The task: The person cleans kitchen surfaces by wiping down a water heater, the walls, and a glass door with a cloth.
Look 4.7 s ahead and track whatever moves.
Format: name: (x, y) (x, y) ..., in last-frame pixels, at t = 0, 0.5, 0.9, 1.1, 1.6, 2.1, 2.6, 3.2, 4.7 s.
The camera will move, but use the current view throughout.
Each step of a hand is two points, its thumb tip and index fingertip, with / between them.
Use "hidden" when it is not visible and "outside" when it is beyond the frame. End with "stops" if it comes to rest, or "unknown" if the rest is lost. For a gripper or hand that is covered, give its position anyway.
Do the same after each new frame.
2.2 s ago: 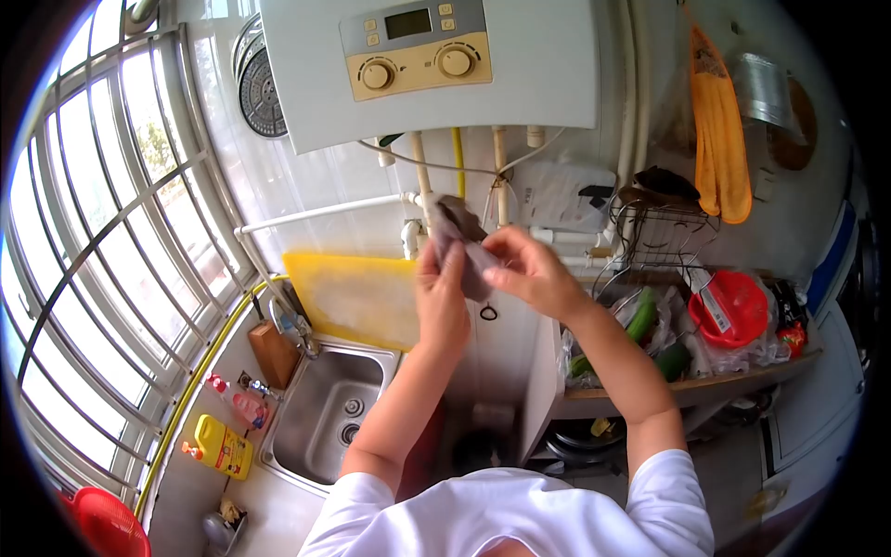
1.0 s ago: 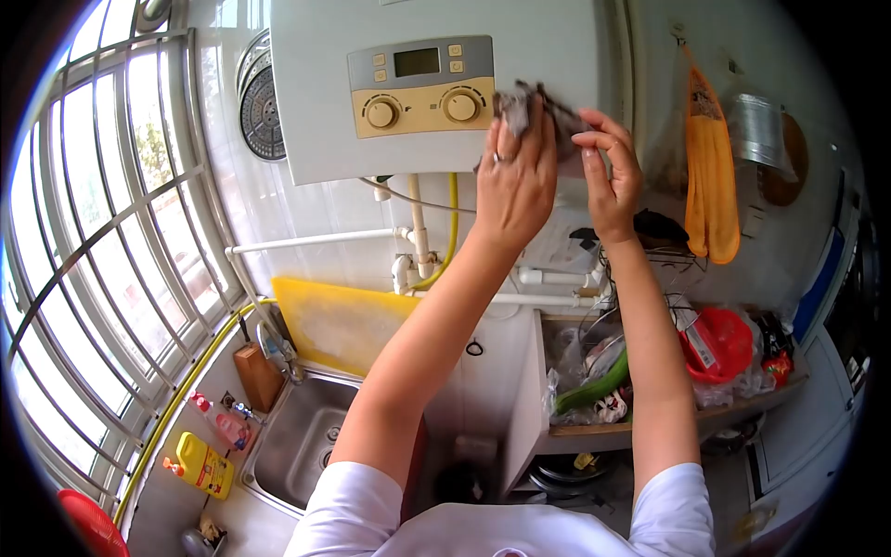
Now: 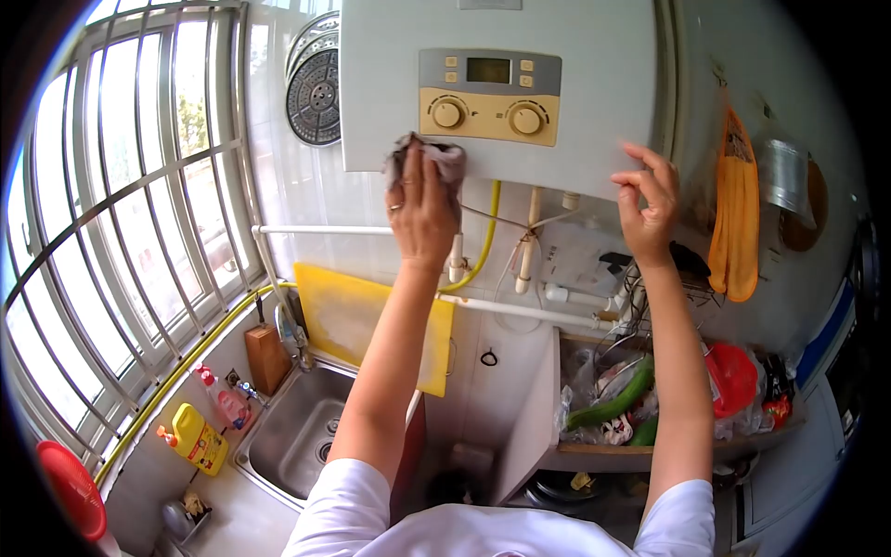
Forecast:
gray-brown cleaning cloth: (426, 164) (375, 73) outside outside outside outside outside outside (677, 71)
left hand: (444, 180)/(427, 152) (397, 85)/(378, 53) outside outside outside outside outside outside (661, 80)/(672, 41)
right hand: (628, 184)/(619, 181) (610, 101)/(613, 67) (612, 103)/(616, 69) (613, 106)/(617, 73) (612, 105)/(616, 71) (610, 105)/(614, 71) (612, 106)/(616, 69) (611, 108)/(618, 72) (679, 66)/(659, 49)

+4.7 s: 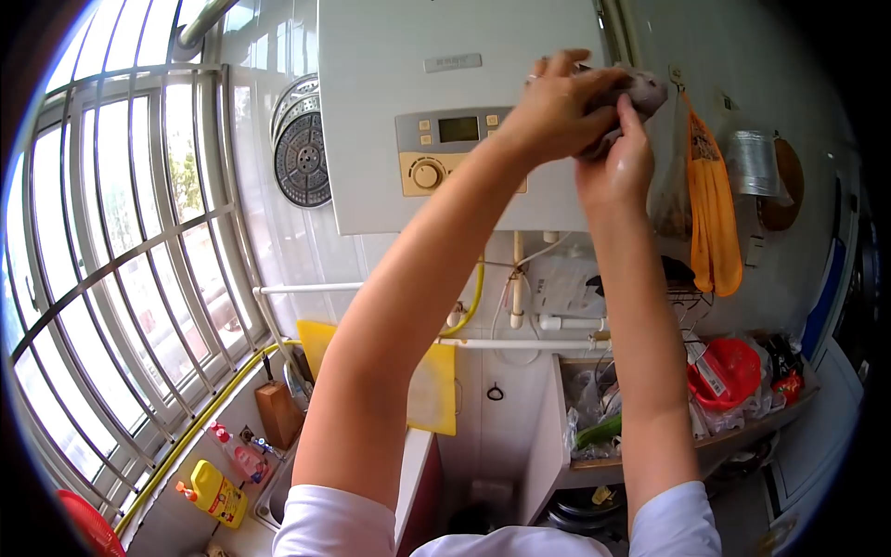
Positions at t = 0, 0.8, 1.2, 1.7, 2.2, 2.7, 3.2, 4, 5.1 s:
gray-brown cleaning cloth: (626, 100) (547, 137) (595, 60) (613, 151) (609, 110) (574, 13) (572, 107) (593, 145) (579, 61)
right hand: (627, 96)/(608, 81) (542, 169)/(536, 142) (568, 84)/(588, 56) (589, 178)/(614, 144) (599, 120)/(596, 104) outside (575, 93)/(556, 106) (600, 133)/(581, 136) (584, 44)/(578, 60)

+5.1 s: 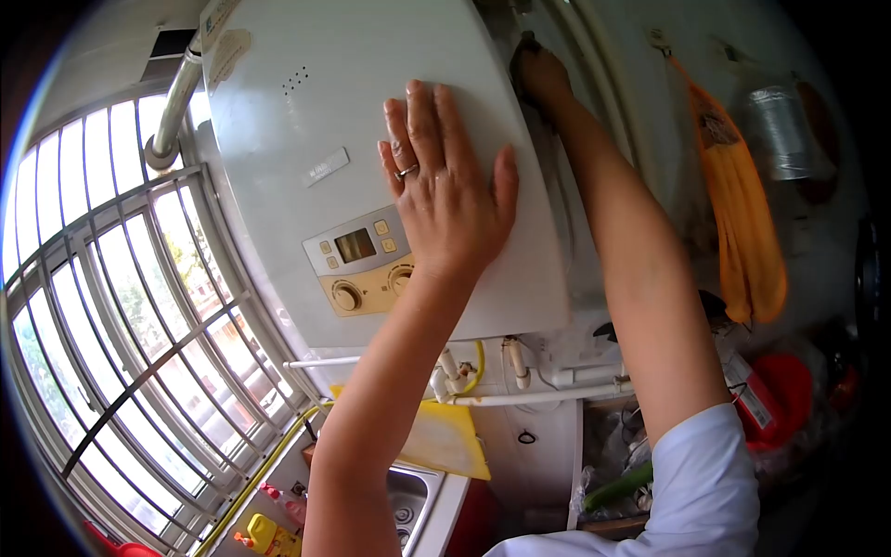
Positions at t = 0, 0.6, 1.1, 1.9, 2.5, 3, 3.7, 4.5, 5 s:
gray-brown cleaning cloth: (526, 63) (553, 156) (575, 246) (534, 354) (500, 425) (566, 418) (624, 181) outside outside
orange hand towel with floral top: (741, 216) (741, 216) (741, 216) (741, 216) (741, 216) (741, 216) (735, 211) (729, 198) (729, 198)
left hand: (502, 153)/(435, 93) (503, 150)/(439, 92) (498, 148)/(442, 88) (519, 399)/(550, 389) (513, 438)/(497, 408) (553, 408)/(561, 398) (649, 209)/(624, 178) outside (509, 0)/outside
right hand: (522, 40)/(529, 60) (558, 150)/(559, 154) (572, 251)/(575, 250) (518, 316)/(530, 312) (505, 403)/(495, 411) (599, 403)/(592, 389) (695, 198)/(682, 181) (667, 161)/(657, 130) (669, 168)/(659, 134)

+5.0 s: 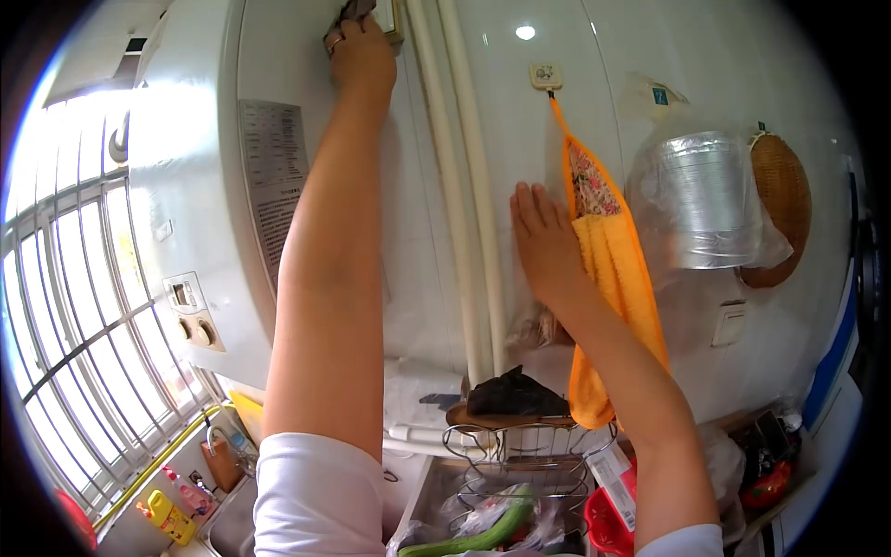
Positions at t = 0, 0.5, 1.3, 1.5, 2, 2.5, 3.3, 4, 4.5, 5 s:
gray-brown cleaning cloth: (351, 19) (338, 7) (362, 11) (364, 11) (348, 9) (343, 5) (350, 5) (399, 7) (392, 44) (366, 66)
left hand: (372, 45)/(368, 16) (359, 38)/(351, 6) (364, 30)/(372, 5) (374, 42)/(378, 15) (368, 38)/(359, 9) (361, 41)/(350, 10) (367, 38)/(358, 7) (408, 38)/(402, 17) (413, 80)/(399, 53) (409, 77)/(380, 64)

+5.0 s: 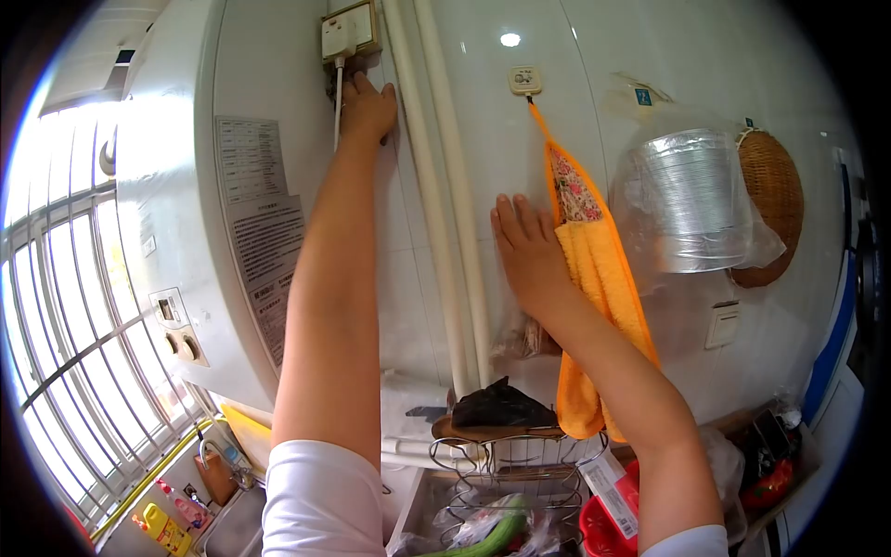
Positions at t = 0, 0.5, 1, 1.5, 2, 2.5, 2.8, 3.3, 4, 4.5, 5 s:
gray-brown cleaning cloth: (345, 78) (382, 116) (407, 38) (437, 142) (447, 69) (480, 74) (526, 43) (452, 73) (471, 141) (473, 200) (475, 185)
left hand: (388, 87)/(360, 75) (396, 148)/(400, 120) (419, 72)/(418, 40) (455, 190)/(448, 154) (457, 102)/(460, 74) (489, 109)/(498, 80) (532, 66)/(539, 47) (463, 93)/(469, 71) (485, 179)/(490, 149) (468, 241)/(490, 210) (483, 226)/(491, 193)

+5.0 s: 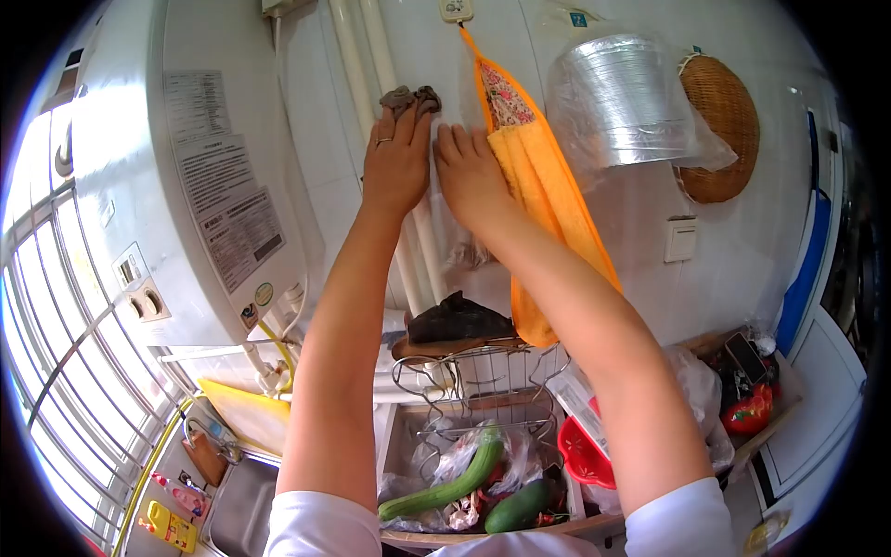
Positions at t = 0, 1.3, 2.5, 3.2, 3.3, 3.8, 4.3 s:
gray-brown cleaning cloth: (409, 104) (470, 211) (408, 279) (428, 282) (476, 310) (672, 278) (629, 235)
orange hand towel with floral top: (542, 198) (471, 231) (485, 218) (488, 229) stops
left hand: (420, 143)/(425, 111) (445, 215)/(468, 209) (411, 299)/(428, 288) (421, 318)/(437, 268) (475, 337)/(476, 276) (624, 311)/(620, 256) (594, 241)/(598, 202)
right hand: (453, 174)/(441, 140) (408, 316)/(394, 288) (508, 291)/(516, 285) (493, 358)/(497, 324) (485, 374)/(503, 312) (666, 285)/(675, 256) (631, 256)/(630, 240)

